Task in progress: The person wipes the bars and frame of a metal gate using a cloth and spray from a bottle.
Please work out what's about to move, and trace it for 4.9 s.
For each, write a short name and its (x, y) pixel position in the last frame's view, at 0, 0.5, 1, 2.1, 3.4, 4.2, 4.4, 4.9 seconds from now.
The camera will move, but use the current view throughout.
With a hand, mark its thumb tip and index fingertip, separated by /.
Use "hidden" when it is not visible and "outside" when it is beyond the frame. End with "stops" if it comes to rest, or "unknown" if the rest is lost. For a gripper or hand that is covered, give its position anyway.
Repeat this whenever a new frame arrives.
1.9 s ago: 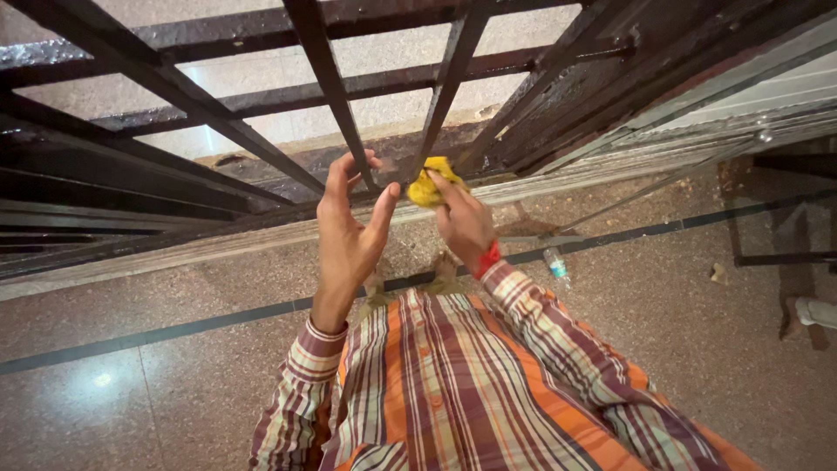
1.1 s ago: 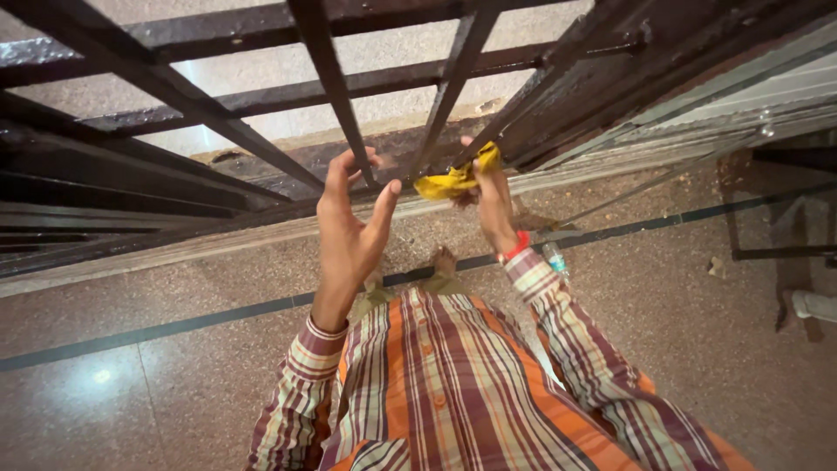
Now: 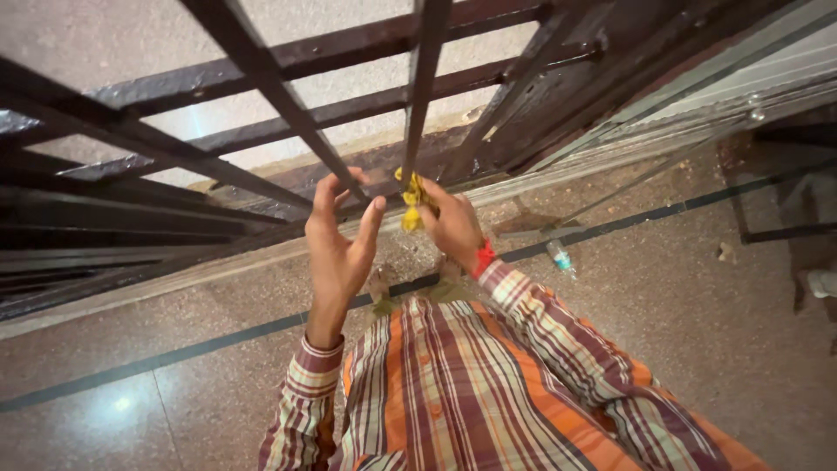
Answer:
yellow cloth: (412, 199) (573, 123) (571, 136) (566, 118) (522, 137) (528, 126) (442, 95) (475, 142)
right hand: (420, 200)/(416, 175) (555, 150)/(545, 124) (562, 159)/(615, 136) (541, 143)/(577, 126) (508, 164)/(545, 146) (502, 160)/(523, 143) (452, 126)/(468, 69) (457, 180)/(466, 164)

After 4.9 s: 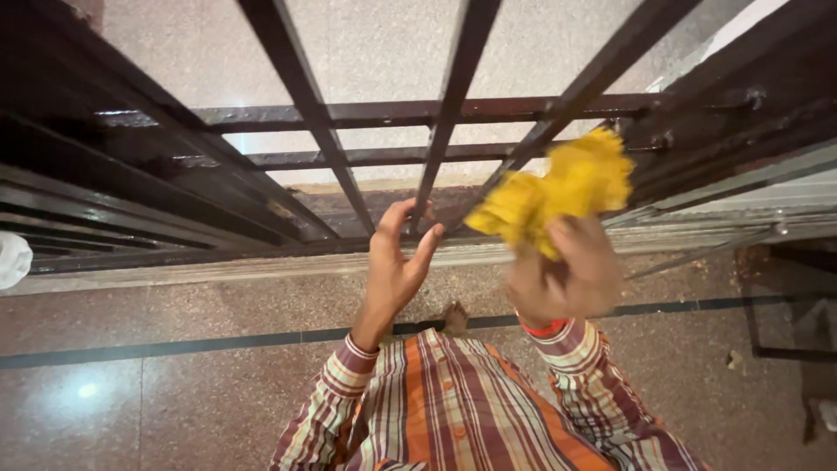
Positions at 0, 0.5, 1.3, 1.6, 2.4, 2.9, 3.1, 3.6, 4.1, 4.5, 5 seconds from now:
yellow cloth: (556, 191) (474, 173) (454, 204) (398, 218) (444, 156) (358, 162) (361, 161) (294, 196) (278, 209) (426, 233) (620, 193)
left hand: (439, 225)/(426, 202) (445, 224)/(425, 196) (441, 250)/(420, 206) (415, 253)/(395, 213) (446, 192)/(435, 158) (373, 187)/(370, 158) (375, 189)/(375, 163) (308, 210)/(307, 191) (293, 218)/(287, 213) (434, 249)/(441, 230) (441, 232)/(436, 207)
right hand: (527, 221)/(551, 207) (471, 196)/(480, 159) (457, 226)/(481, 200) (470, 250)/(473, 222) (520, 211)/(521, 194) (519, 190)/(533, 170) (506, 187)/(507, 177) (505, 188)/(506, 178) (495, 188)/(494, 173) (448, 254)/(464, 197) (607, 203)/(638, 195)

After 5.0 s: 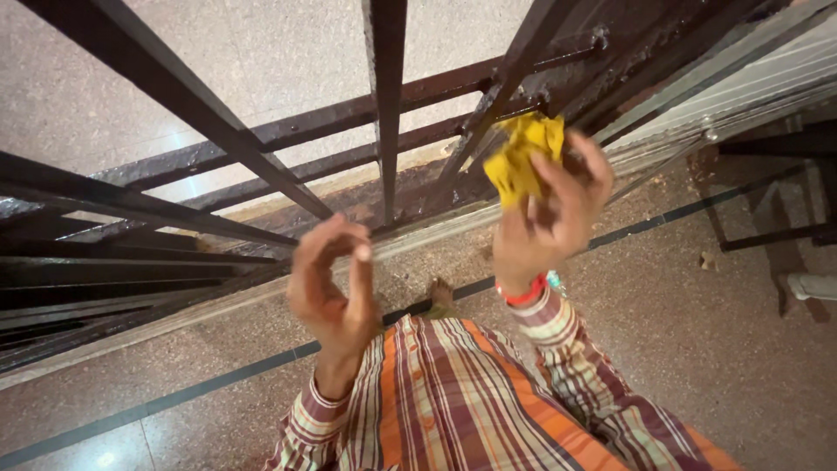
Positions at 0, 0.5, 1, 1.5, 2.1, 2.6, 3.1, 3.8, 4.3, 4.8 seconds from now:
yellow cloth: (526, 154) (543, 151) (515, 167) (508, 170) (462, 194) (422, 195) (434, 215) (408, 230) (402, 245) (383, 235)
left hand: (360, 242)/(345, 220) (326, 230)/(307, 209) (317, 226)/(301, 200) (323, 219)/(309, 195) (315, 222)/(305, 199) (319, 218)/(309, 196) (328, 217)/(314, 198) (325, 216)/(313, 197) (335, 214)/(325, 193) (347, 220)/(338, 201)
right hand: (518, 166)/(541, 153) (538, 166)/(572, 144) (520, 178)/(537, 145) (502, 183)/(504, 163) (459, 214)/(460, 204) (444, 217)/(434, 200) (436, 244)/(434, 226) (414, 245)/(401, 228) (412, 257)/(398, 232) (394, 248)/(376, 221)

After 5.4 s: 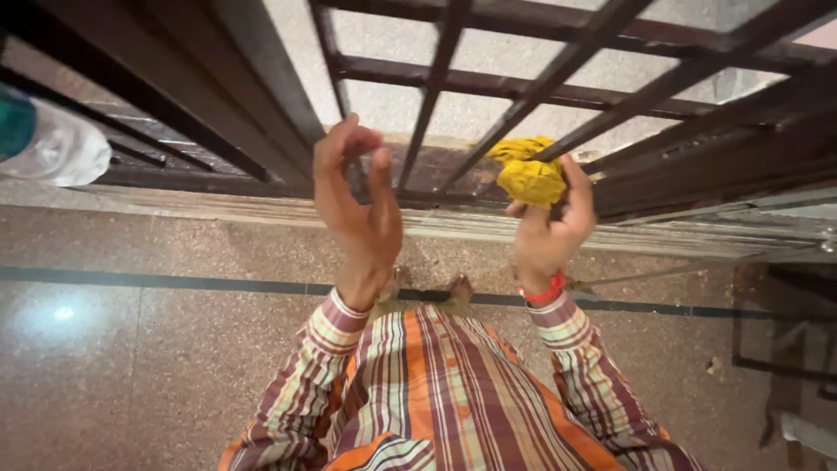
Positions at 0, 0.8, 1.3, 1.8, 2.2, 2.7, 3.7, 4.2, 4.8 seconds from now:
yellow cloth: (528, 170) (550, 134) (537, 152) (636, 133) (603, 114) (601, 115) (527, 104) (507, 154) (442, 150)
left hand: (383, 152)/(354, 122) (393, 113)/(393, 80) (394, 115)/(390, 82) (379, 116)/(381, 91) (380, 110)/(384, 96) (380, 109)/(383, 79) (393, 114)/(388, 78) (393, 114)/(389, 79) (399, 121)/(394, 74)
right hand: (542, 178)/(558, 151) (543, 147)/(550, 132) (560, 175)/(570, 136) (621, 148)/(666, 117) (579, 147)/(613, 82) (588, 156)/(616, 91) (521, 141)/(528, 78) (503, 162)/(562, 113) (440, 157)/(442, 119)

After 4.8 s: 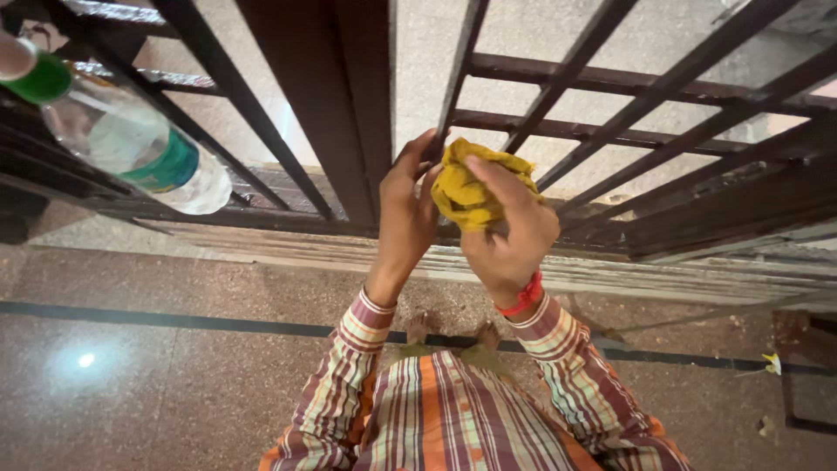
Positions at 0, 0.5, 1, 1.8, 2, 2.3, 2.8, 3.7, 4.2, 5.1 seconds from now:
yellow cloth: (476, 186) (420, 223) (386, 179) (431, 99) (394, 172) (382, 226) (382, 220) (425, 237) (429, 243) (437, 249)
left hand: (436, 165)/(434, 128) (391, 214)/(383, 183) (393, 171)/(381, 162) (438, 119)/(403, 84) (414, 171)/(389, 157) (390, 222)/(368, 210) (399, 216)/(382, 206) (432, 244)/(433, 225) (437, 251)/(435, 230) (444, 257)/(446, 242)
right hand: (473, 193)/(478, 160) (459, 254)/(461, 220) (515, 252)/(509, 243) (595, 182)/(651, 168) (598, 177)/(652, 160) (592, 180)/(647, 162) (578, 177)/(635, 162) (538, 181)/(578, 141) (557, 206)/(585, 177) (722, 193)/(765, 180)

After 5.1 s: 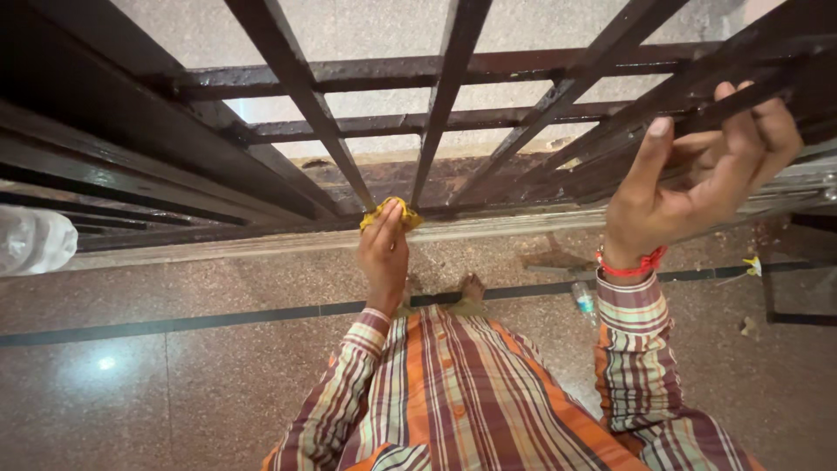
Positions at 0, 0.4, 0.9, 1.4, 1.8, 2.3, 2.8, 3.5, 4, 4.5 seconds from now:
yellow cloth: (391, 215) (390, 213) (381, 215) (384, 219) (392, 218) (385, 235) (400, 232) (433, 219) (397, 242) (354, 224)
left hand: (400, 222)/(399, 206) (396, 219)/(384, 206) (391, 217)/(385, 203) (392, 226)/(380, 215) (405, 219)/(386, 201) (390, 238)/(370, 220) (408, 237)/(394, 221) (437, 231)/(425, 195) (397, 249)/(385, 229) (363, 233)/(343, 204)
right hand: (673, 113)/(718, 90) (653, 114)/(696, 90) (652, 121)/(706, 94) (678, 124)/(735, 103) (694, 123)/(755, 106) (686, 122)/(747, 103) (691, 129)/(743, 109) (686, 124)/(738, 99) (675, 124)/(723, 102) (678, 122)/(734, 100)

